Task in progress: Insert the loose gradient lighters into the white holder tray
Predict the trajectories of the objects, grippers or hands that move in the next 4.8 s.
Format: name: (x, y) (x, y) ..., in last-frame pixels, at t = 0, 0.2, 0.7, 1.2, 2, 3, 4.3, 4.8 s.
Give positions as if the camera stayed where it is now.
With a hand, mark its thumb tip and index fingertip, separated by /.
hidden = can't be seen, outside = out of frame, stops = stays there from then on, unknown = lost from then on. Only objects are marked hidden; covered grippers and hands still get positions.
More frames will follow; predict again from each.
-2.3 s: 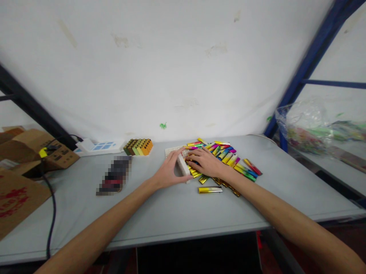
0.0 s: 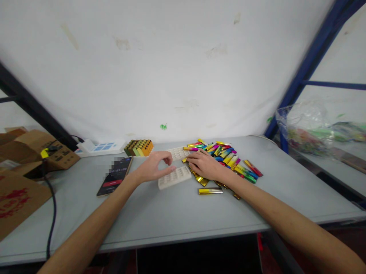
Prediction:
white holder tray: (174, 177) (176, 181) (177, 177) (174, 178) (173, 178) (173, 176) (162, 173) (161, 175)
left hand: (176, 167)/(170, 167) (179, 172)/(173, 168) (186, 185)/(191, 170) (181, 185)/(191, 174) (180, 184)/(190, 177) (179, 184)/(189, 178) (174, 175)/(172, 159) (171, 178)/(168, 164)

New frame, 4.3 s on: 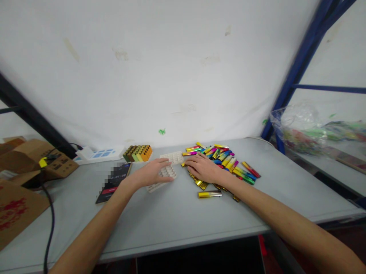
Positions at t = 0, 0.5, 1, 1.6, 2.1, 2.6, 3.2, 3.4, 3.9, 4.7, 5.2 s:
white holder tray: (161, 178) (160, 180) (167, 175) (172, 172) (172, 171) (171, 173) (171, 173) (171, 173) (171, 176) stops
left hand: (174, 180)/(172, 164) (171, 183)/(168, 168) (175, 182)/(178, 172) (180, 179)/(182, 167) (181, 178)/(179, 157) (179, 182)/(178, 163) (179, 181)/(179, 164) (179, 181)/(178, 163) (180, 184)/(180, 168) stops
right hand: (188, 168)/(184, 166) (188, 168)/(184, 165) (188, 168)/(184, 165) (188, 168)/(185, 165) (188, 168)/(186, 166) (188, 168)/(186, 165) (187, 168)/(185, 165) (185, 172)/(183, 167) (179, 175)/(182, 169) (179, 176)/(181, 172) (183, 166)/(184, 164)

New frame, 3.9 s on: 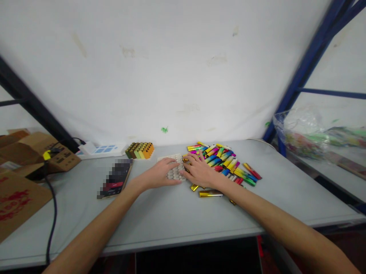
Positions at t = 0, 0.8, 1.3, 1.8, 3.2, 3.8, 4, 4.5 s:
right hand: (181, 173)/(183, 168) (180, 174)/(182, 171) (185, 164)/(186, 163) (211, 142)/(210, 143) (216, 150)/(213, 151) (218, 148)/(215, 149) (219, 147)/(216, 148) (215, 144)/(213, 143)

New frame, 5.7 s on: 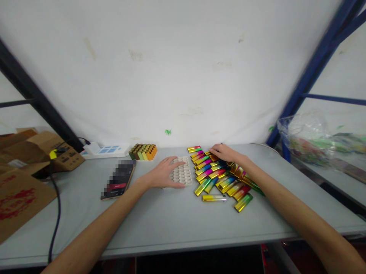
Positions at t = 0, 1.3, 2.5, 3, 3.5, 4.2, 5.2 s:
red-gold gradient lighter: (194, 148) (186, 148) (199, 152) stops
left hand: (183, 188)/(184, 163) (184, 188)/(185, 163) (185, 188)/(185, 163) (184, 187)/(185, 163) (183, 187)/(184, 163) (182, 187)/(184, 162) (173, 161)/(175, 151)
right hand: (209, 150)/(212, 155) (188, 146)/(188, 145) (210, 143)/(211, 146) (226, 148)/(224, 149) (238, 155)/(235, 152) (238, 166)/(233, 162) (225, 148)/(222, 148)

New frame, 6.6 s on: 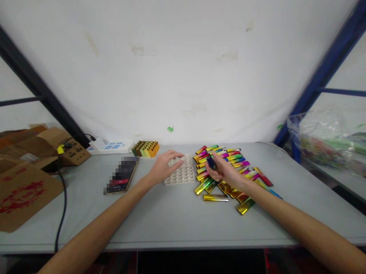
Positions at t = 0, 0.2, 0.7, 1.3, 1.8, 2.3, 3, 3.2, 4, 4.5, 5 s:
blue-gold gradient lighter: (212, 163) (206, 171) (180, 154) (167, 152) stops
blue-gold gradient lighter: hidden hidden hidden hidden hidden hidden (217, 155) (209, 161) (210, 161) (215, 162) (207, 172)
left hand: (184, 162)/(185, 158) (197, 172)/(199, 161) (179, 150)/(176, 150) (172, 149)/(168, 149) (174, 151)/(172, 148) (171, 150)/(168, 137) (183, 160)/(186, 155) (194, 167)/(196, 161) (188, 159)/(189, 169) (188, 162)/(188, 171) (202, 174)/(205, 164)
right hand: (210, 152)/(208, 171) (206, 156)/(202, 179) (205, 158)/(194, 174) (206, 159)/(199, 170) (212, 154)/(211, 164) (218, 161)/(215, 161) (214, 157)/(209, 155) (204, 167)/(206, 160) (209, 155)/(209, 165) (211, 155)/(216, 167) (211, 153)/(207, 181)

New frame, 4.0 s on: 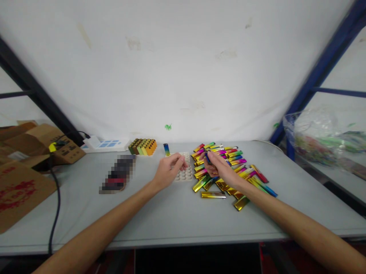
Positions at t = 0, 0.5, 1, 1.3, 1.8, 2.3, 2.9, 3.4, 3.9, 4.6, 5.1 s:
blue-gold gradient lighter: (208, 159) (213, 160) (205, 170) (204, 174) (166, 150) stops
magenta-gold gradient lighter: hidden hidden hidden hidden hidden hidden hidden (212, 156) (215, 152) (209, 160) (200, 166)
left hand: (186, 157)/(187, 167) (186, 160)/(185, 169) (200, 172)/(203, 162) (204, 175)/(202, 168) (169, 149)/(164, 148) (170, 152)/(165, 150) (170, 152)/(164, 153) (159, 141)/(158, 149) (160, 143)/(159, 150) (180, 158)/(178, 166) (198, 171)/(196, 161)
right hand: (207, 153)/(207, 163) (209, 153)/(214, 165) (209, 151)/(205, 179) (208, 152)/(203, 183) (211, 153)/(214, 167) (211, 152)/(211, 157) (211, 160)/(206, 159) (210, 158)/(210, 157) (213, 145)/(211, 150) (206, 151)/(210, 166) (203, 156)/(195, 151)

